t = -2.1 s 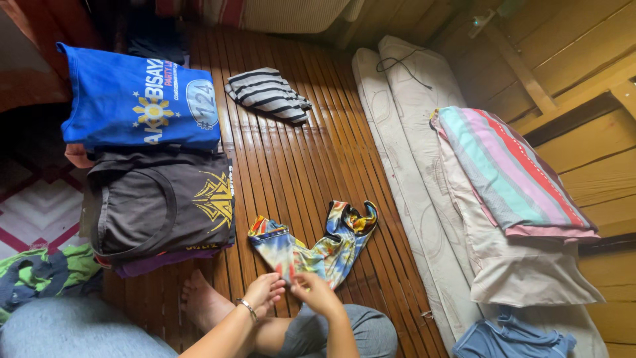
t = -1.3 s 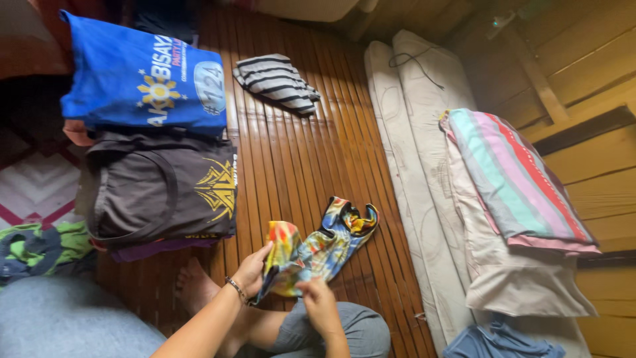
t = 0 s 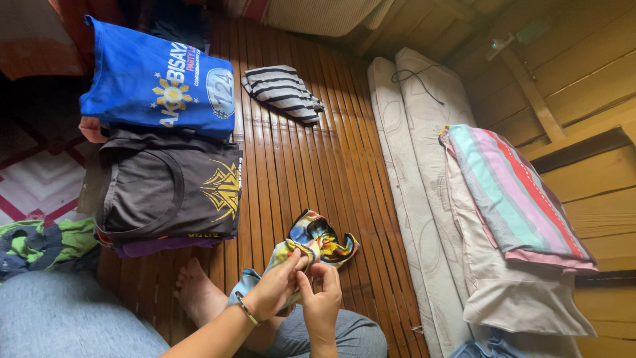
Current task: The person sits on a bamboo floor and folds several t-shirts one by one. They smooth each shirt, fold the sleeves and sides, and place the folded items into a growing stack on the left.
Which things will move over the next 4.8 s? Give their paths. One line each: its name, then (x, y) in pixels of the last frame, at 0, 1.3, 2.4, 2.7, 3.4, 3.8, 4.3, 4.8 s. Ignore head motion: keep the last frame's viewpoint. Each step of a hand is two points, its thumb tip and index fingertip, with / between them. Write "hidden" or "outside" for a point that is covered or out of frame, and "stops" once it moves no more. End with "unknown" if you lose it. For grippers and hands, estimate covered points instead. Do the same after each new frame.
multicolored tie-dye tank top: (313, 247) (299, 258) (325, 283) (305, 260) (284, 272) (317, 262) (281, 252) (279, 244)
left hand: (295, 254)/(314, 255) (307, 251)/(318, 250) (289, 239)/(297, 241) (253, 203)/(267, 207) (257, 292)/(257, 293) (310, 278)/(311, 262) (309, 245)/(329, 254) (321, 259)/(331, 252)
right hand: (304, 274)/(312, 271) (322, 269)/(342, 247) (393, 288)/(389, 272) (398, 269)/(407, 262) (322, 273)/(324, 269) (364, 272)/(360, 265) (354, 268)/(354, 256) (362, 282)/(349, 264)

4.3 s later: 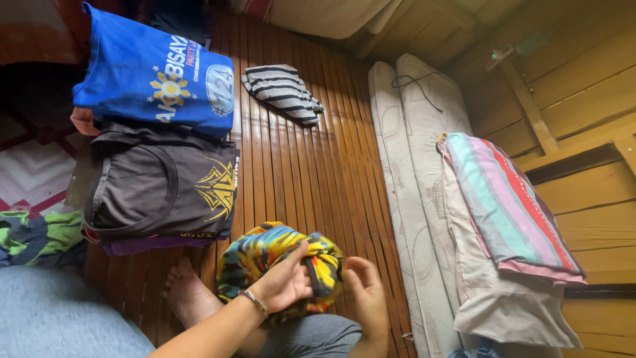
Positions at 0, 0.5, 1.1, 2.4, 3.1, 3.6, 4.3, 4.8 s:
multicolored tie-dye tank top: (278, 254) (277, 246) (317, 278) (349, 217) (324, 227) (320, 216) (365, 238) (374, 234)
left hand: (307, 248)/(327, 257) (320, 263)/(330, 256) (348, 268)/(343, 268) (387, 96)/(382, 75) (277, 201)/(271, 190) (278, 210)/(269, 214) (315, 165)/(316, 155) (318, 147)/(331, 138)
right hand: (352, 273)/(353, 260) (360, 288)/(347, 269) (452, 264)/(450, 257) (422, 278)/(423, 271) (360, 326)/(363, 319) (384, 308)/(385, 311) (456, 293)/(462, 279) (524, 283)/(528, 277)

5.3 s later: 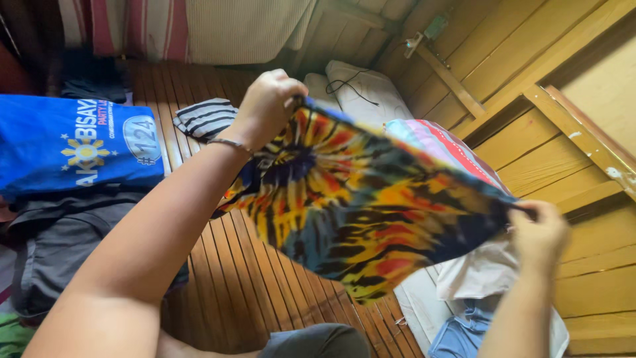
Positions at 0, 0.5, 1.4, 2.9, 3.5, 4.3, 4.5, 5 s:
multicolored tie-dye tank top: (358, 199) (377, 156) (297, 232) (315, 246) (311, 255) (341, 177) (345, 161) (291, 242)
left hand: (292, 102)/(297, 96) (316, 76)/(320, 71) (251, 224)/(253, 216) (230, 198)/(227, 191) (246, 217)/(242, 212) (248, 94)/(247, 83) (229, 86)/(233, 76) (193, 207)/(188, 204)
right hand: (510, 212)/(518, 210) (509, 204)/(522, 202) (383, 281)/(381, 276) (410, 298)/(413, 285) (393, 313)/(398, 300) (467, 224)/(471, 215) (477, 241)/(482, 231) (359, 327)/(355, 321)

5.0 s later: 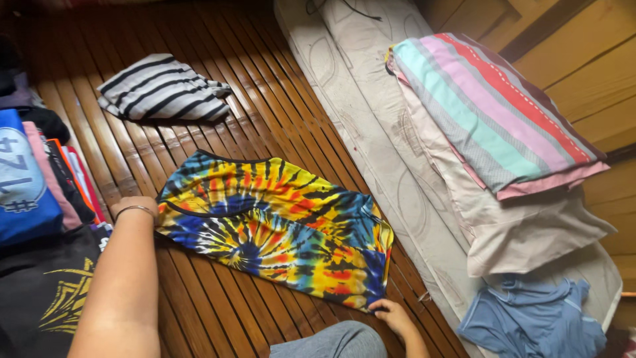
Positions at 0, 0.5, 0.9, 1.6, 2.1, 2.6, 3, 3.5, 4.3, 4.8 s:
multicolored tie-dye tank top: (280, 229) (274, 241) (277, 241) (278, 239) (278, 238) (280, 237) (279, 245) (272, 254) (266, 261) (243, 248)
left hand: (149, 210)/(144, 206) (139, 211)/(131, 210) (177, 170)/(174, 170) (204, 167)/(202, 162) (195, 160)/(195, 154) (188, 163)/(191, 156) (168, 191)/(176, 182) (160, 191)/(168, 180) (270, 284)/(262, 257) (243, 330)/(230, 306)
right hand: (372, 311)/(367, 304) (377, 327)/(371, 324) (370, 234)/(374, 228) (369, 233)/(374, 230) (412, 223)/(407, 221) (408, 230)/(412, 218) (408, 284)/(408, 275) (390, 294)/(390, 287) (374, 279)/(374, 266) (281, 265)/(298, 245)

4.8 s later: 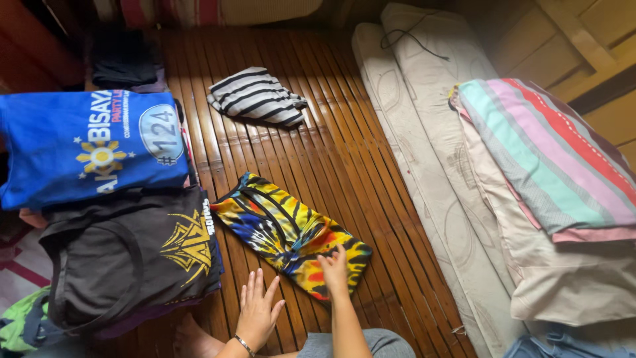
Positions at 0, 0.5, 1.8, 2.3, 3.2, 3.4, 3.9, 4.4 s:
multicolored tie-dye tank top: (290, 234) (291, 251) (290, 255) (283, 255) (292, 257) (292, 268) (296, 268) (168, 217)
left hand: (283, 300)/(276, 276) (308, 325)/(309, 276) (263, 254)/(255, 254) (245, 246)/(240, 248) (227, 251)/(256, 248) (242, 266)/(260, 272) (264, 294)/(259, 271) (52, 318)/(4, 280)
right hand: (321, 255)/(339, 242) (349, 285)/(350, 273) (314, 265)/(316, 261) (314, 264)/(316, 262) (323, 303)/(323, 302) (334, 303)/(330, 296) (317, 281)/(321, 280) (190, 278)/(192, 240)

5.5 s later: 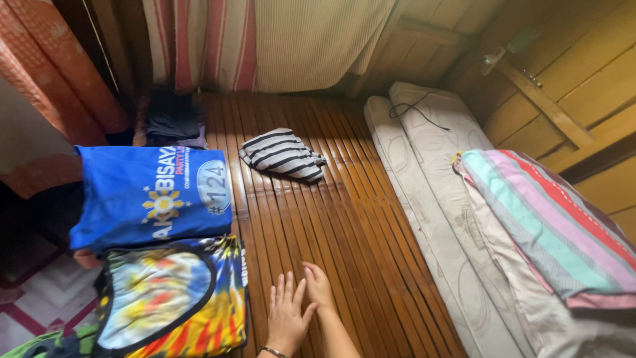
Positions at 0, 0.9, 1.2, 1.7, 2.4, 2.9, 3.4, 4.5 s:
black and white striped shirt: (283, 155) (316, 157) (345, 234) (360, 332) outside outside (380, 347) outside
left hand: (312, 299)/(300, 273) (295, 259)/(286, 240) (299, 271)/(288, 252) (325, 317)/(312, 291) (289, 323)/(293, 326) (278, 333)/(283, 336) (342, 335)/(334, 298) (307, 344)/(308, 340)
right hand: (306, 265)/(303, 260) (310, 201)/(314, 193) (322, 278)/(330, 281) (371, 270)/(370, 284) (458, 330)/(452, 326) (345, 350)/(347, 337) (432, 281)/(440, 264) (483, 342)/(477, 326)

